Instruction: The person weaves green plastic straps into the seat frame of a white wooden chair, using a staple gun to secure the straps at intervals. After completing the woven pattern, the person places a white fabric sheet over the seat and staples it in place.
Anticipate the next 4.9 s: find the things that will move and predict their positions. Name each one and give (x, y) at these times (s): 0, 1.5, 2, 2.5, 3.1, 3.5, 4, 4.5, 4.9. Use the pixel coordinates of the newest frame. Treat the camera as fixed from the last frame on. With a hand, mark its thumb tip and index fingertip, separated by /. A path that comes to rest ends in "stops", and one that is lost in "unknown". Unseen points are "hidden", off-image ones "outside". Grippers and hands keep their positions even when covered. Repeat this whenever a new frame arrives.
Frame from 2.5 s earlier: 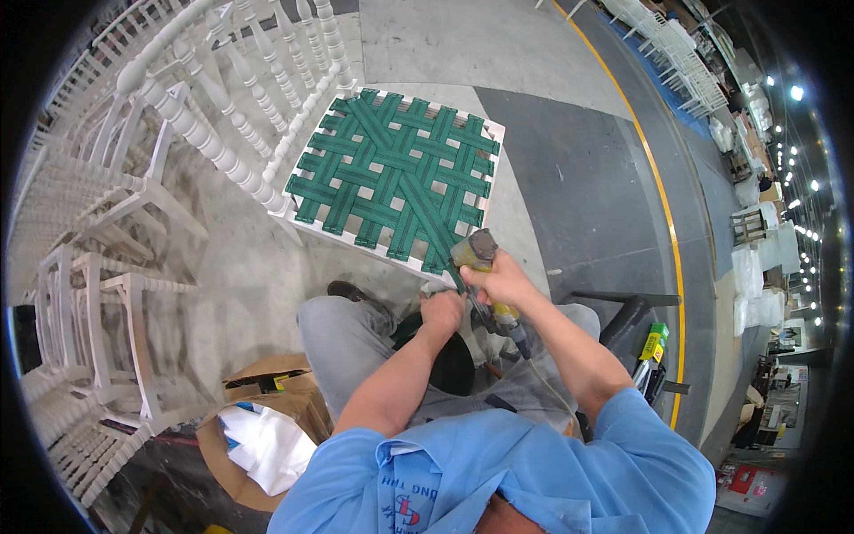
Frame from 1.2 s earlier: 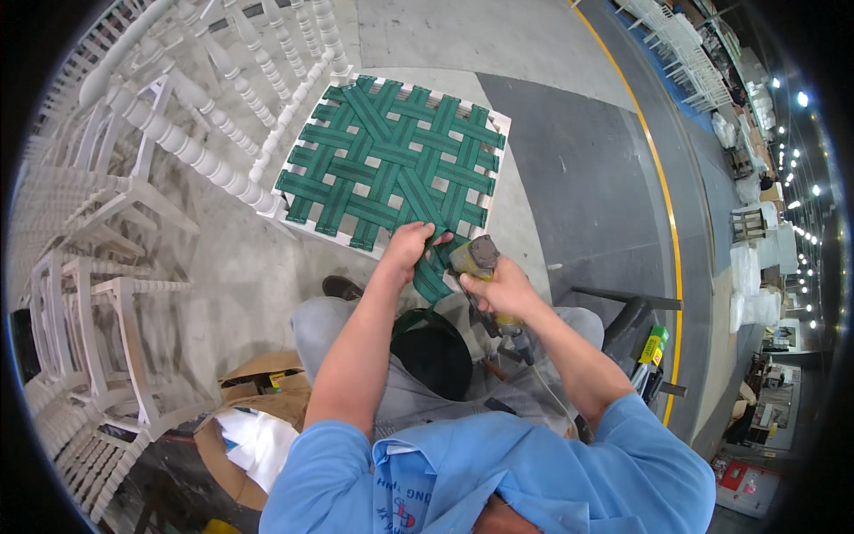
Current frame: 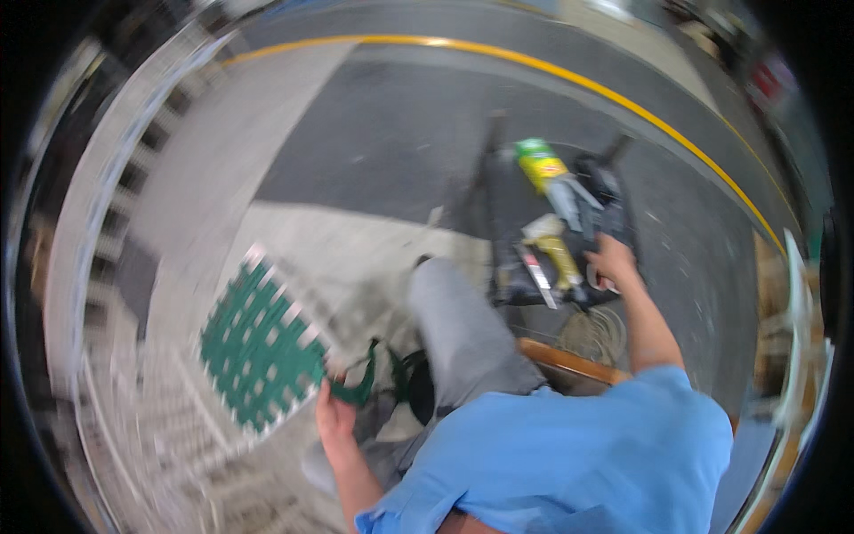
white wooden chair with green woven seat: (254, 354) (254, 354) (254, 354) (254, 354) (283, 352) (289, 343) (292, 339) (279, 328) (279, 328)
scissors with red and white handles: (599, 270) (329, 314) (615, 265) hidden hidden hidden (606, 269) stops
green webbing strap: (355, 386) (352, 354) (371, 346) (383, 382) (358, 368) (366, 391) (304, 422) (260, 395) (322, 388)
left hand: (319, 381)/(327, 369) (352, 363)/(360, 359) (348, 341)/(351, 333) (358, 387)/(359, 381) (346, 384)/(346, 382) (334, 413)/(338, 411) (270, 429)/(261, 417) (221, 413)/(201, 400) (271, 386)/(260, 370)
right hand: (581, 254)/(589, 245) (345, 318)/(330, 306) (606, 260)/(622, 248) (467, 197)/(466, 188) (319, 295)/(327, 300) (353, 317)/(360, 317) (366, 311)/(372, 302) (296, 394)/(283, 386) (385, 387)/(395, 391)

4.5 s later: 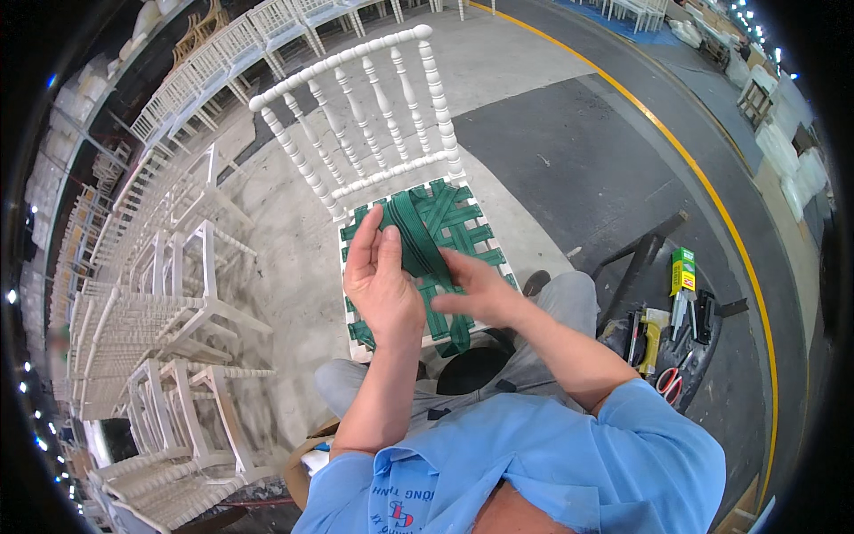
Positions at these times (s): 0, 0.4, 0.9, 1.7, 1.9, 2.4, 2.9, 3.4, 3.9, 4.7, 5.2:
green webbing strap: (420, 251) (445, 271) (457, 259) (459, 258) (479, 256) (392, 219) (341, 242) (351, 245) (382, 240) (367, 214) (459, 255)
left hand: (384, 233)/(370, 210) (401, 258)/(396, 239) (423, 264)/(417, 267) (405, 261)/(407, 266) (410, 243)/(409, 253) (354, 220)/(364, 226) (373, 253)/(373, 251) (394, 268)/(390, 258) (360, 251)/(359, 249) (371, 229)/(363, 221) (372, 228)/(363, 220)
right hand: (441, 275)/(429, 262) (493, 328)/(495, 338) (498, 267)/(502, 258) (431, 237)/(410, 255) (434, 235)/(420, 256) (448, 257)/(442, 246) (384, 243)/(382, 237) (394, 256)/(390, 252) (376, 228)/(377, 227) (374, 202)/(375, 194) (648, 330)/(658, 333)

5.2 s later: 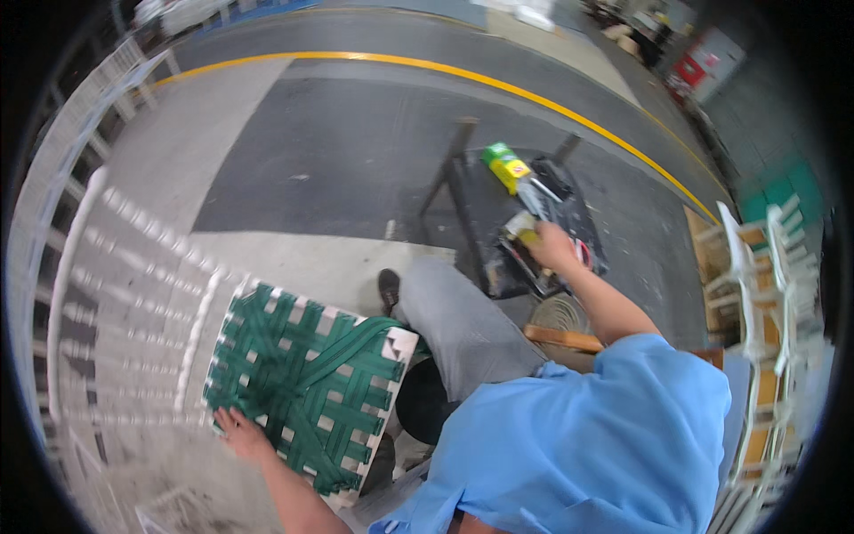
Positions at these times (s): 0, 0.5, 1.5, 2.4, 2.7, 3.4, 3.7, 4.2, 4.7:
white wooden chair with green woven seat: (280, 367) (280, 367) (280, 367) (280, 367) (280, 367) (280, 367) (280, 367) (232, 383) (209, 390)
yellow pneumatic staple gun: (531, 243) (480, 227) (204, 400) (205, 405) (207, 403) (499, 194) (505, 238) (519, 242) (519, 242)
green webbing strap: (327, 363) (284, 398) (229, 425) (229, 430) (229, 430) (272, 389) (272, 389) (272, 389) (345, 444)
left hand: (233, 400)/(219, 399) (237, 408)/(216, 408) (244, 406)/(217, 404) (238, 411)/(232, 406) (237, 414)/(231, 409) (258, 419)/(263, 413) (341, 414)/(368, 404) (323, 418)/(333, 405) (308, 423)/(316, 417)
right hand: (526, 242)/(535, 235) (475, 233)/(458, 205) (203, 410)/(207, 401) (208, 416)/(213, 406) (206, 413)/(210, 403) (454, 181)/(459, 179) (491, 216)/(493, 231) (341, 297)/(338, 278) (406, 386)/(411, 385)

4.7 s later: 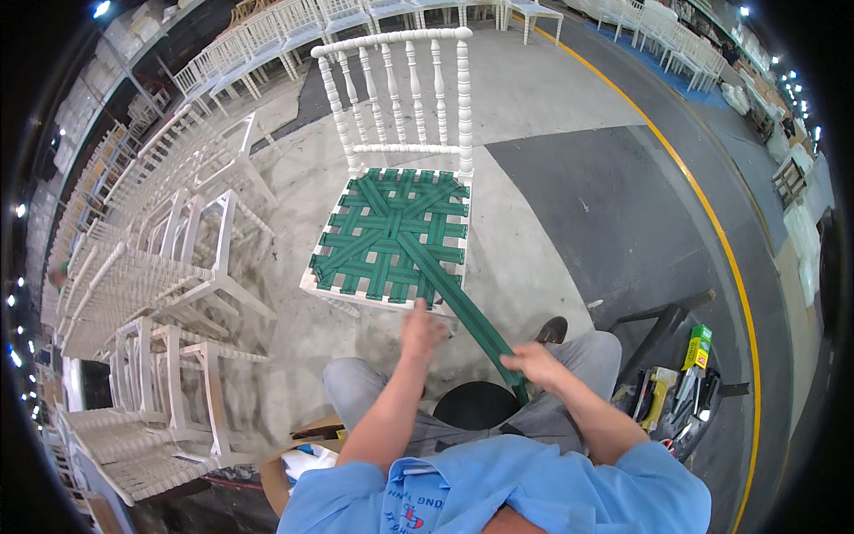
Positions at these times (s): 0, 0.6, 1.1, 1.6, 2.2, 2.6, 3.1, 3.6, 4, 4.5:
yellow pneumatic staple gun: (657, 395) (657, 395) (657, 395) (657, 395) (657, 395) (657, 395) (653, 395) (554, 311) (468, 291) (461, 296)
green webbing strap: (460, 304) (437, 288) (432, 277) (443, 275) (440, 277) (455, 302) (459, 304) (439, 287) (426, 284) (423, 277)
left hand: (422, 297)/(425, 306) (468, 304)/(490, 313) (388, 279)/(403, 304) (392, 276)/(410, 295) (471, 317)/(459, 328) (461, 313)/(447, 330) (469, 316)/(452, 325) (468, 315)/(458, 328) (472, 314)/(464, 328) (472, 315)/(466, 325)
right hand: (499, 360)/(499, 367) (428, 265)/(421, 282) (444, 297)/(443, 314) (479, 335)/(479, 354) (457, 326)/(458, 333) (503, 329)/(506, 323) (650, 395)/(664, 391) (541, 302)/(546, 296) (445, 288)/(457, 287) (440, 296)/(453, 295)

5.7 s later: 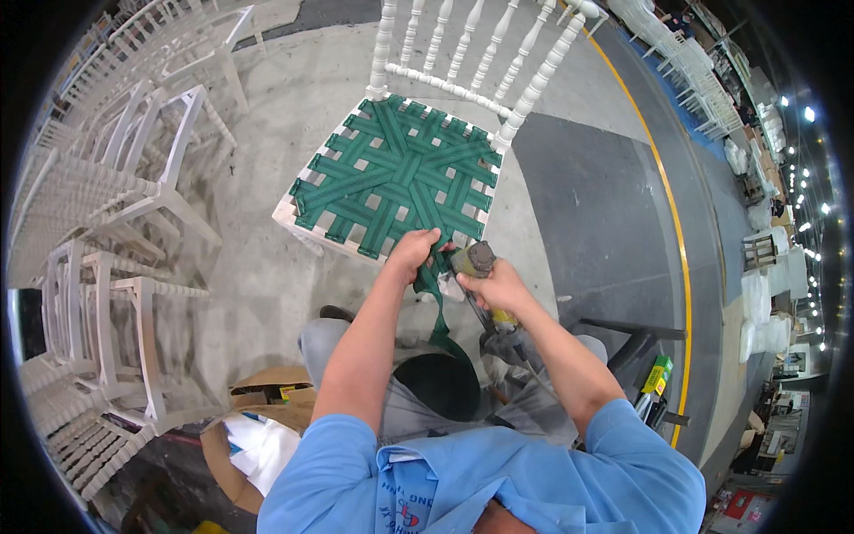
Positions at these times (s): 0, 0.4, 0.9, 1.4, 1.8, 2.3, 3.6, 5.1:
white wooden chair with green woven seat: (411, 158) (411, 158) (411, 158) (411, 158) (411, 158) (411, 158) (438, 186) (458, 227)
yellow pneumatic staple gun: (486, 286) (499, 289) (631, 402) (614, 422) (614, 422) (614, 422) (614, 422) hidden
scissors with red and white handles: hidden hidden hidden (616, 454) (616, 470) (530, 281) (619, 454) hidden
green webbing strap: (430, 278) (428, 262) (409, 285) (413, 281) (412, 277) (423, 275) (462, 371) hidden
white fabric sheet: (263, 451) (263, 451) hidden hidden hidden hidden hidden (251, 466)
left hand: (440, 227)/(449, 237) (438, 221)/(447, 228) (433, 253)/(439, 253) (422, 242)/(432, 246) (418, 242)/(428, 243) (435, 249)/(440, 252) (409, 244)/(422, 247) (276, 445)/(274, 441)
right hand: (458, 279)/(465, 279) (469, 277)/(474, 273) (642, 385)/(635, 385) (608, 439)/(615, 437) (613, 459)/(625, 452) (516, 300)/(522, 269) (609, 452)/(618, 453) (605, 307)/(609, 293)

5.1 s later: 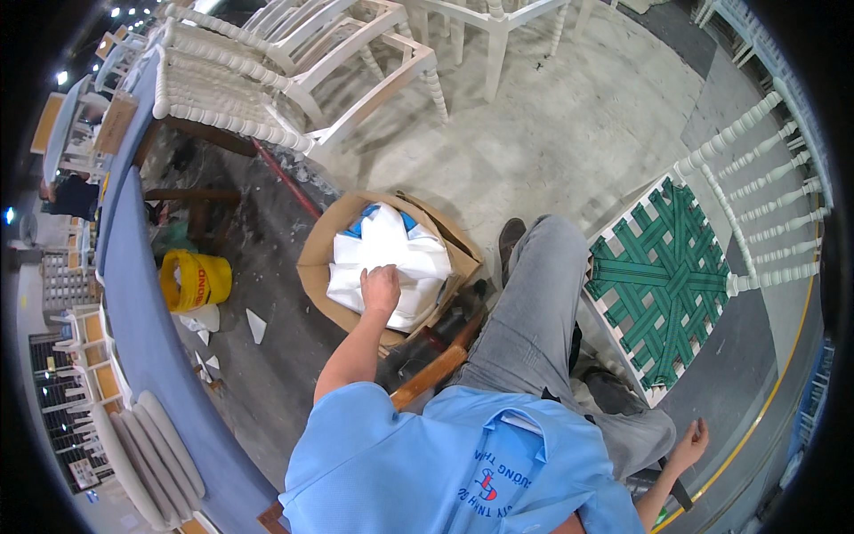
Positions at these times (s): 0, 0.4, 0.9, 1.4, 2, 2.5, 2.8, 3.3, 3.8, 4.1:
white fabric sheet: (387, 260) (379, 277) (491, 267) (580, 316) (626, 315) (729, 282) (778, 233) (761, 199) (671, 225) (662, 277)
left hand: (396, 271)/(394, 267) (325, 256)/(322, 246) (512, 328)/(526, 315) (579, 285)/(587, 266) (695, 272)/(692, 268) (742, 241)/(742, 212) (757, 131)/(748, 100) (686, 177)/(695, 144) (618, 299)/(634, 284) (621, 359)/(648, 343)
right hand: (696, 420)/(704, 414) (684, 392)/(690, 388) (631, 308)/(616, 295) (628, 333)/(625, 323) (693, 324)/(735, 271) (816, 284)/(822, 274) unknown

